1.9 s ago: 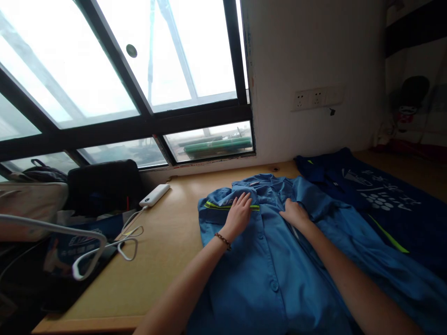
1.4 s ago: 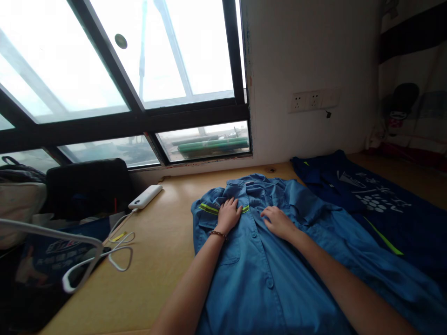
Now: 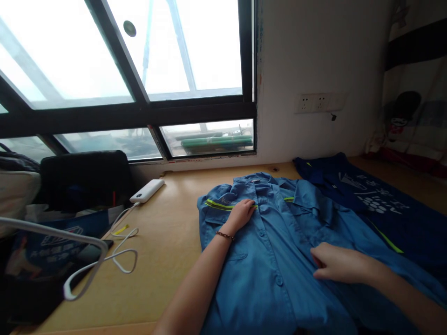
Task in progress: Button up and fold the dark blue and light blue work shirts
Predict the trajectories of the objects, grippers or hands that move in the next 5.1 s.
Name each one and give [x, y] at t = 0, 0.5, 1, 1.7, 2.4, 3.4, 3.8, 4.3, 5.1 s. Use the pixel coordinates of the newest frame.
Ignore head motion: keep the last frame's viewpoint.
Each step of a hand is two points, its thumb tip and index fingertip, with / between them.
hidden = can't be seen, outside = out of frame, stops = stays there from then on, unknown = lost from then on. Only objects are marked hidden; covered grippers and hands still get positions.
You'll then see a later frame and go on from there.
left hand: [255, 207]/[257, 203] [254, 208]/[256, 205] [254, 208]/[256, 205] [255, 207]/[258, 204] [260, 205]/[256, 205] [260, 202]/[255, 203] [263, 202]/[258, 203] stops
right hand: [317, 271]/[319, 266] [343, 279]/[308, 249] outside [273, 202]/[265, 194] [265, 206]/[270, 203] [267, 209]/[270, 205] [267, 203]/[267, 204] [265, 202]/[260, 201] [266, 204]/[264, 203]

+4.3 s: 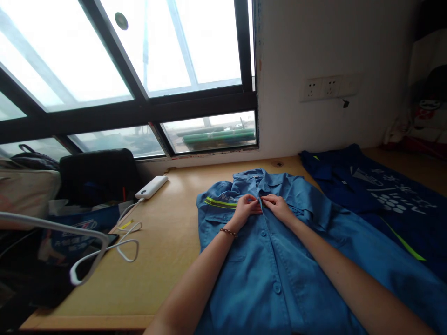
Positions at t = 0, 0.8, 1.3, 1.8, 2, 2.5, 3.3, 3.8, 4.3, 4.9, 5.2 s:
light blue work shirt: [279, 251] [279, 251] [278, 250] [278, 250] [278, 250] [278, 250] [278, 249] [278, 248] [273, 241] stops
left hand: [261, 200]/[256, 201] [263, 201]/[260, 202] [258, 200]/[256, 197] [258, 200]/[255, 196] [259, 201]/[255, 194] [261, 201]/[261, 194] [262, 203]/[259, 199] [260, 200]/[258, 200] [256, 188]/[255, 187] [257, 192]/[260, 187] [258, 193]/[261, 191]
right hand: [264, 200]/[259, 199] [265, 202]/[263, 201] [263, 204]/[260, 200] [264, 204]/[258, 196] [263, 204]/[258, 196] [265, 202]/[259, 197] [263, 207]/[257, 196] [260, 210]/[261, 207] [260, 206]/[261, 208] [265, 205]/[259, 200] [264, 205]/[257, 195]

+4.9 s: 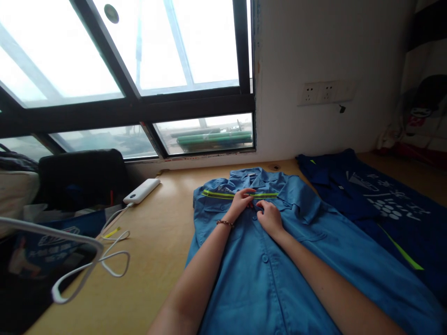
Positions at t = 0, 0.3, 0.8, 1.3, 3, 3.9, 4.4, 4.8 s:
left hand: [255, 198]/[258, 192] [256, 199]/[259, 196] [252, 197]/[255, 195] [252, 194]/[254, 194] [258, 227]/[262, 226] [262, 230]/[258, 227] [262, 233]/[256, 225] [261, 227]/[259, 226]
right hand: [263, 212]/[256, 206] [262, 211]/[255, 200] [260, 215]/[257, 215] [256, 217]/[256, 219] [265, 210]/[260, 208] [260, 226]/[256, 230] [260, 227]/[256, 228] [261, 227]/[261, 227]

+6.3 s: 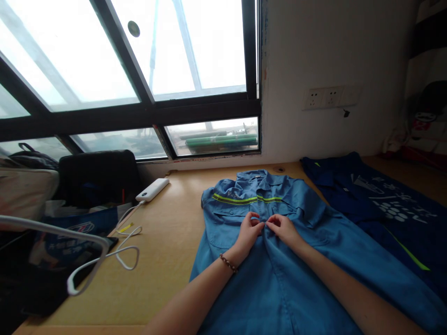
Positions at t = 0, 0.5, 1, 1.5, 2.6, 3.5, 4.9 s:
light blue work shirt: [277, 249] [277, 249] [278, 249] [278, 250] [278, 251] [277, 250] [276, 240]
left hand: [266, 224]/[260, 218] [264, 226]/[256, 218] [264, 228]/[255, 217] [264, 228]/[258, 216] [263, 228]/[266, 219] [261, 225]/[265, 215] [256, 200]/[253, 198]
right hand: [267, 222]/[268, 223] [265, 225]/[268, 225] [265, 226]/[268, 224] [268, 226]/[269, 226] [268, 226]/[271, 229] [268, 224]/[270, 229] [266, 211]/[263, 212]

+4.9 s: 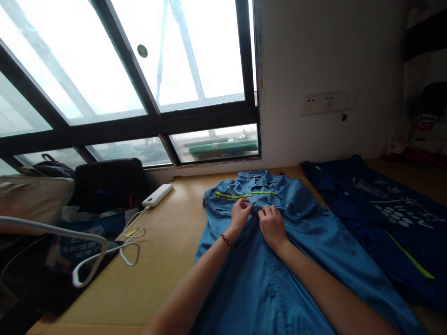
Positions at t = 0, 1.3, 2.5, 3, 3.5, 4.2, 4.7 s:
left hand: [254, 206]/[251, 203] [253, 209]/[252, 206] [271, 239]/[267, 216] [275, 292]/[280, 266] [267, 252]/[264, 245] [261, 236]/[255, 237] [263, 239]/[255, 239]
right hand: [264, 216]/[261, 217] [267, 248]/[264, 247] unknown

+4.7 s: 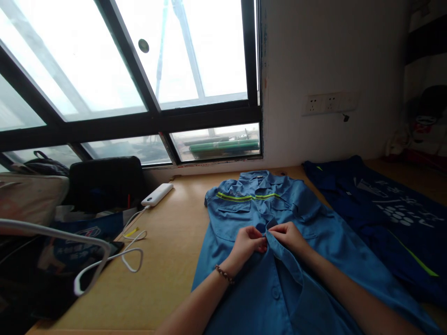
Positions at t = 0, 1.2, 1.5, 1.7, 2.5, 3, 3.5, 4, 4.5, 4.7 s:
light blue work shirt: [277, 248] [278, 248] [278, 248] [278, 248] [277, 243] [270, 228] [270, 230] stops
left hand: [270, 238]/[262, 238] [266, 236]/[259, 236] [268, 236]/[259, 230] [269, 236]/[260, 229] [254, 217]/[256, 213] [247, 197]/[248, 197] [250, 196]/[250, 197] [253, 205]/[256, 204] [265, 221]/[262, 225] [261, 220]/[259, 224]
right hand: [267, 233]/[265, 236] [264, 240]/[273, 245] [265, 233]/[271, 245] [267, 232]/[271, 244] [265, 214]/[267, 217] [258, 196]/[261, 200] [260, 228]/[254, 221] [254, 241]/[260, 217] [259, 231]/[259, 221] [259, 232]/[258, 224]

